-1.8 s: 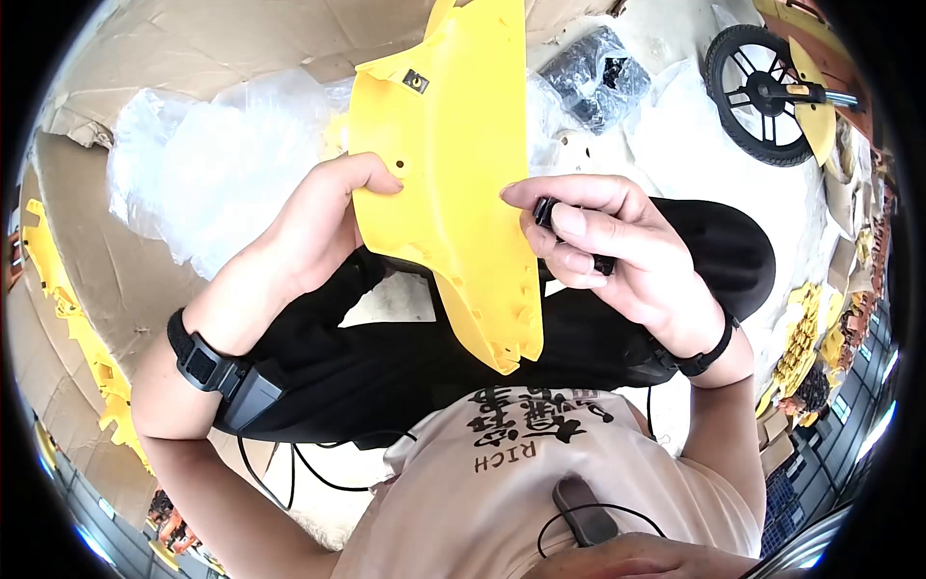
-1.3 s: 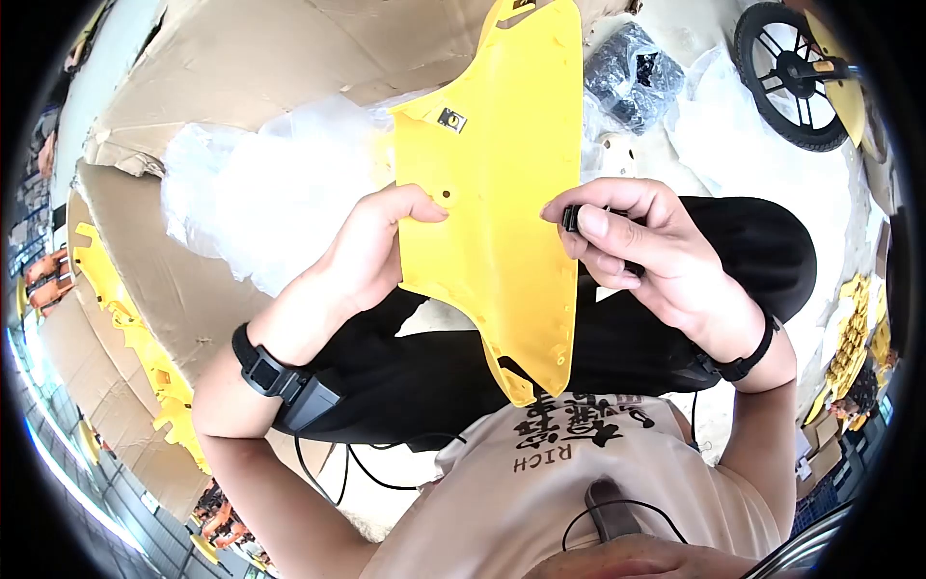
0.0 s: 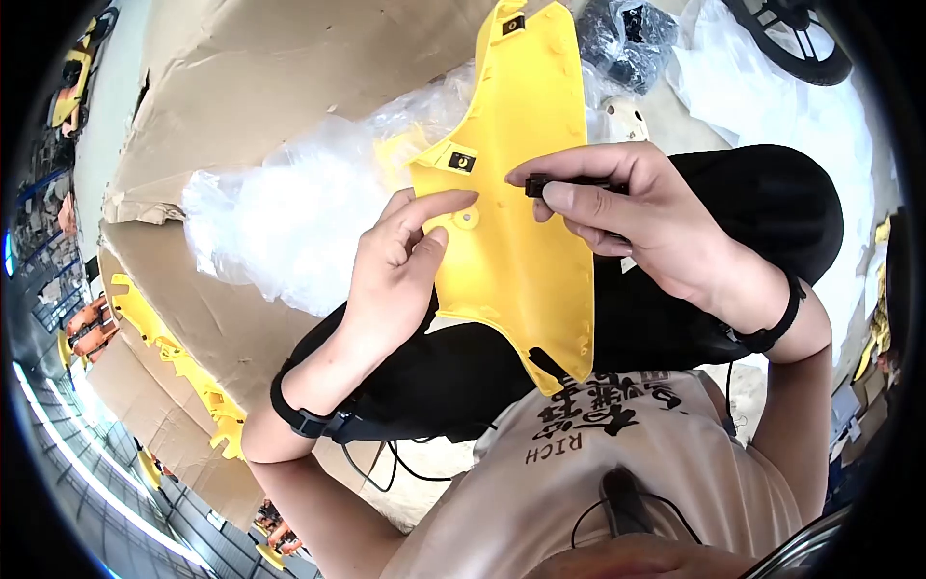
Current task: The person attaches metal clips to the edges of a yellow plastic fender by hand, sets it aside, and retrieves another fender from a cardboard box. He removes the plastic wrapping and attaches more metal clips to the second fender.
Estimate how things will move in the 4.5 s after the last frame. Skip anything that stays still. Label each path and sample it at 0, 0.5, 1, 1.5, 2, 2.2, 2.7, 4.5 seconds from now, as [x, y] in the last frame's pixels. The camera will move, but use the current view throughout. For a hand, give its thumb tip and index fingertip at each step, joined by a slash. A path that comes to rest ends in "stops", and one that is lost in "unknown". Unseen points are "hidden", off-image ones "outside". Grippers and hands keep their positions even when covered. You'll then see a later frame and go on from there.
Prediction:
yellow plastic fender: [521, 210] [536, 207] [545, 199] [548, 225] [542, 245] [530, 252] [512, 223] [486, 201]
bunch of black metal clips: [579, 191] [566, 220] [560, 215] [563, 228] [553, 227] [555, 224] [550, 200] [536, 166]
black metal clip: hidden hidden [509, 223] [504, 223] [502, 230] [493, 232] [479, 216] hidden
left hand: [436, 234]/[467, 205] [483, 231]/[487, 209] [496, 236]/[498, 223] [492, 233]/[498, 232] [485, 242]/[490, 242] [478, 240]/[482, 237] [464, 225]/[468, 220] [442, 214]/[450, 189]
right hand: [552, 188]/[521, 179] [532, 232]/[515, 229] [524, 228]/[513, 225] [521, 233]/[508, 213] [511, 242]/[506, 214] [519, 235]/[513, 208] [497, 207]/[505, 222] [492, 173]/[499, 192]

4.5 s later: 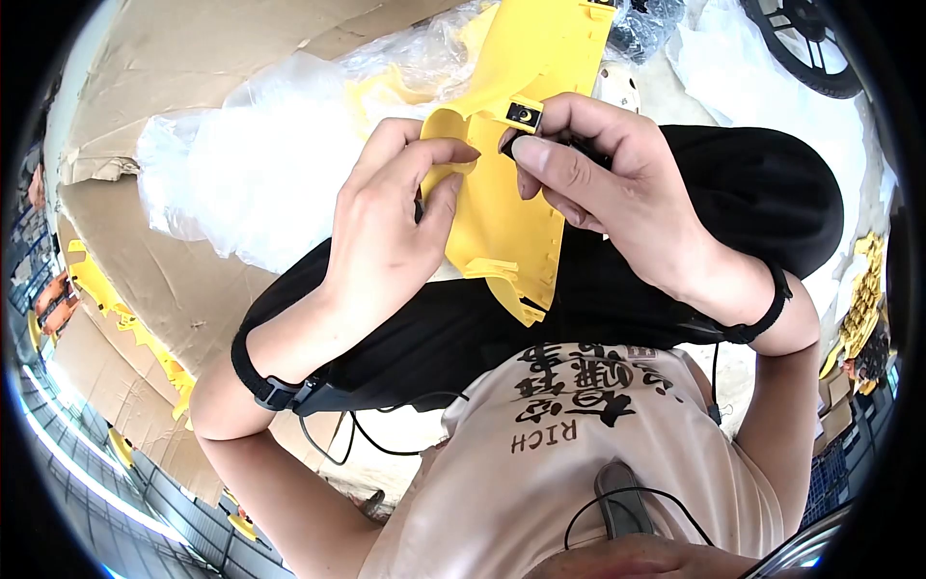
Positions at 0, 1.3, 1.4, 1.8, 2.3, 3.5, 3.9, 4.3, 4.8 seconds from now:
yellow plastic fender: [503, 174] [467, 231] [463, 236] [470, 240] [469, 237] [475, 232] [476, 220] [472, 243] [474, 257]
bunch of black metal clips: [579, 151] [542, 254] [541, 257] [542, 275] [549, 263] [549, 253] [537, 252] [530, 255] [531, 259]
black metal clip: hidden hidden hidden hidden [503, 258] [491, 260] [479, 256] [469, 264] [475, 272]
left hand: [443, 178]/[456, 151] [411, 189]/[433, 174] [412, 195]/[439, 182] [419, 208]/[446, 196] [413, 204]/[440, 186] [433, 197]/[454, 165] [431, 187]/[443, 156] [438, 192]/[452, 160] [449, 204]/[467, 173]
right hand: [529, 149]/[527, 169] [514, 261]/[498, 242] [515, 264]/[495, 243] [525, 241]/[502, 247] [513, 260]/[495, 249] [501, 265]/[494, 253] [485, 260]/[485, 251] [479, 264]/[477, 262] [489, 274]/[476, 263]

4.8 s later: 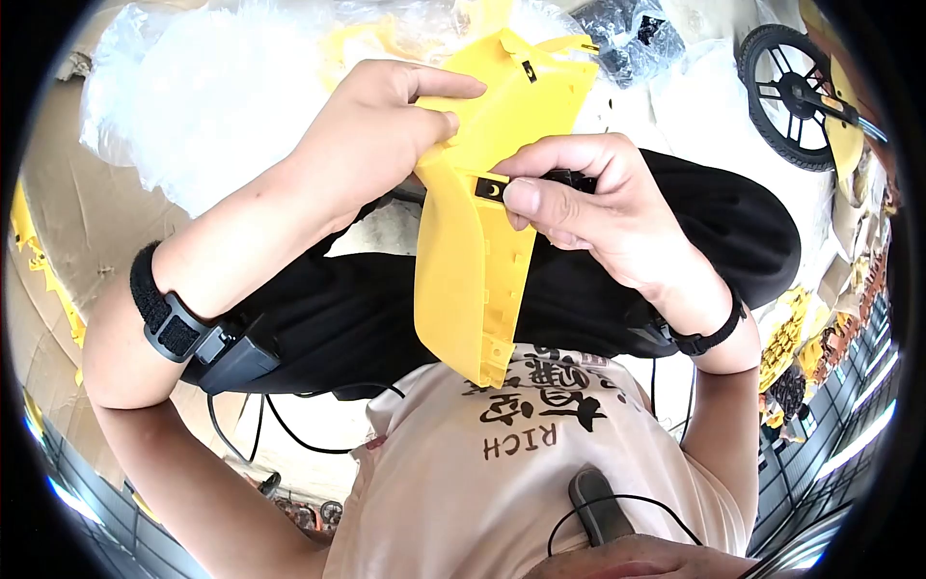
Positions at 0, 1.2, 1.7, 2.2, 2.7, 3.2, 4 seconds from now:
yellow plastic fender: [477, 181] [463, 158] [473, 148] [488, 159] [490, 122] [475, 84] [460, 75]
bunch of black metal clips: [570, 181] [601, 194] [592, 195] [581, 175] [604, 167] [626, 169] [631, 169]
black metal clip: [491, 188] [458, 155] [464, 129] [515, 156] [512, 104] [463, 61] [442, 28]
left hand: [455, 118]/[479, 95] [425, 95]/[445, 68] [421, 79]/[439, 53] [463, 87]/[474, 82] [475, 130]/[465, 117] [452, 92]/[444, 78] [439, 72]/[433, 47]
right hand: [516, 188]/[490, 181] [586, 136]/[522, 128] [568, 139]/[533, 157] [537, 155]/[512, 172] [575, 125]/[532, 110] [603, 119]/[550, 109] [613, 116]/[562, 88]

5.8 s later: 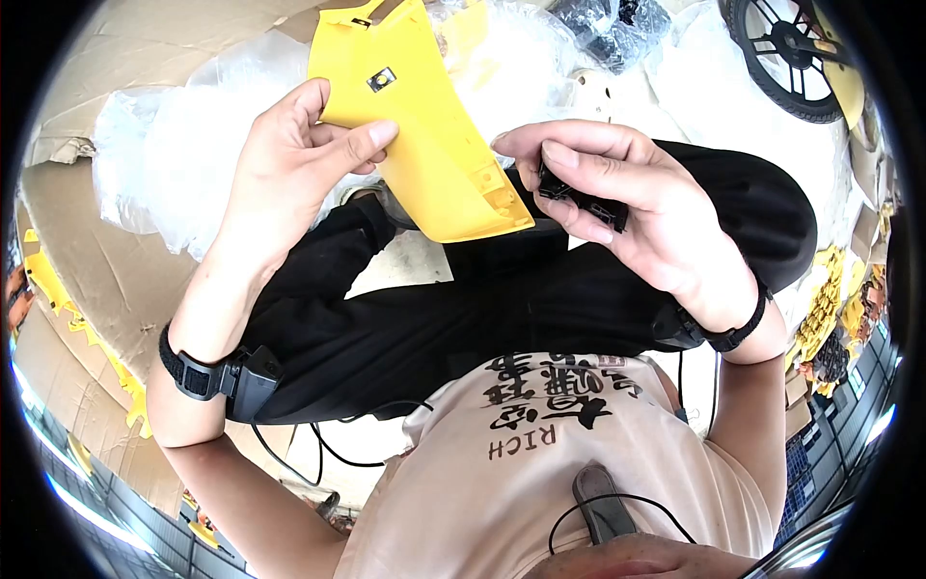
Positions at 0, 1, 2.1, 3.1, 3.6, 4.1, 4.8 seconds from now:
yellow plastic fender: [412, 123] [417, 125] [420, 133] [428, 134] [425, 116] [470, 138] [407, 91]
black metal clip: [380, 80] [383, 81] [387, 93] [385, 97] [387, 102] [439, 222] [368, 292]
black metal clip: hidden [516, 166] [516, 175] [516, 194] [505, 198] [511, 354] [423, 409]
left hand: [385, 129]/[381, 101] [389, 129]/[384, 107] [401, 135]/[390, 111] [402, 142]/[390, 118] [399, 140]/[389, 117] [430, 243]/[399, 220] [278, 212]/[351, 154]
right hand: [554, 147]/[503, 144] [543, 159]/[508, 158] [532, 162]/[524, 176] [535, 171]/[516, 194] [521, 156]/[510, 185] [528, 149]/[529, 181] [510, 120]/[511, 154]

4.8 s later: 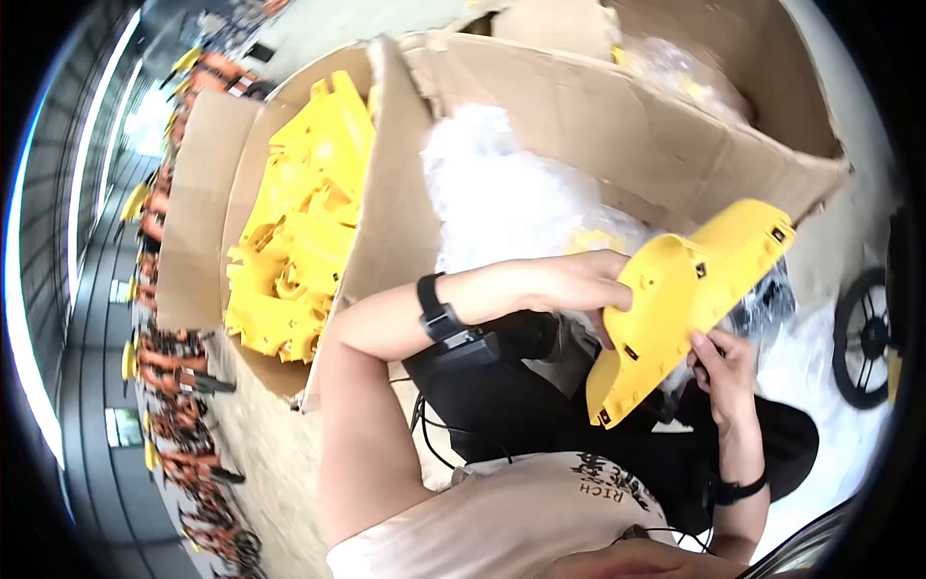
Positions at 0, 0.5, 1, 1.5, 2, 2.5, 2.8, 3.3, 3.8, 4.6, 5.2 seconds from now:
yellow plastic fender: [680, 297] [324, 103] [213, 173] hidden hidden hidden hidden hidden hidden hidden hidden
bunch of black metal clips: [705, 369] [706, 351] [695, 348] [736, 336] [780, 321] [788, 334] [788, 337] [787, 338] [782, 342] hidden hidden
black metal clip: [631, 352] [335, 100] hidden hidden hidden hidden hidden hidden hidden hidden hidden
black metal clip: [605, 417] [416, 55] hidden hidden hidden hidden hidden hidden hidden hidden hidden
clear plastic bag: hidden hidden hidden hidden hidden hidden hidden hidden hidden [715, 280] [649, 245]
clear plastic bag: hidden hidden hidden hidden [684, 274] [684, 274] [671, 266] [714, 249] [699, 268] [761, 245] [741, 260]
left hand: [637, 302]/[658, 304] [323, 135]/[338, 116] [221, 171]/[234, 168] [595, 296]/[638, 268] [729, 257]/[755, 249] [614, 222]/[621, 202] [582, 240]/[595, 233] [623, 179]/[620, 178] [663, 239]/[660, 236] [751, 176]/[758, 150] [611, 209]/[611, 203]
right hand: [696, 330]/[686, 344] [699, 309]/[688, 308] [687, 309]/[678, 311] [705, 307]/[691, 294] [797, 290]/[777, 281] [803, 307]/[786, 301] [805, 309]/[786, 299] [802, 312]/[783, 302] [799, 309]/[779, 302] unknown

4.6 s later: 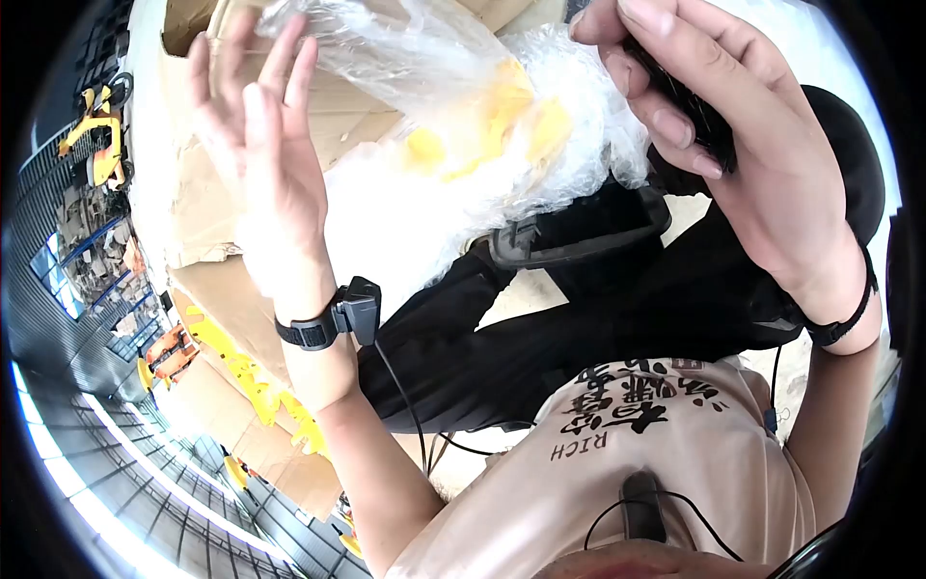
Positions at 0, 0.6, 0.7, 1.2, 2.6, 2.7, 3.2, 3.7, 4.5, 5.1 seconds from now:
bunch of black metal clips: hidden hidden hidden [695, 114] [681, 118] [676, 113] [653, 115] [646, 133] [635, 137] [638, 142]
yellow plastic fender: [470, 127] [462, 123] [433, 147] hidden [296, 226] [306, 238] [299, 232] [340, 220] stops
clear plastic bag: [441, 166] [431, 149] [387, 172] [405, 175] [226, 277] [199, 278] [207, 289] [241, 265] [280, 281] [280, 281]
clear plastic bag: [398, 51] [509, 32] [509, 32] hidden hidden hidden hidden hidden hidden hidden
left hand: [237, 75]/[219, 34] [377, 163]/[374, 156] [304, 194]/[299, 192] [357, 168]/[373, 176] [164, 346]/[160, 309] [153, 357]/[144, 316] [154, 349]/[150, 314] [271, 248]/[259, 242] [365, 232]/[362, 229] [289, 226]/[267, 232]

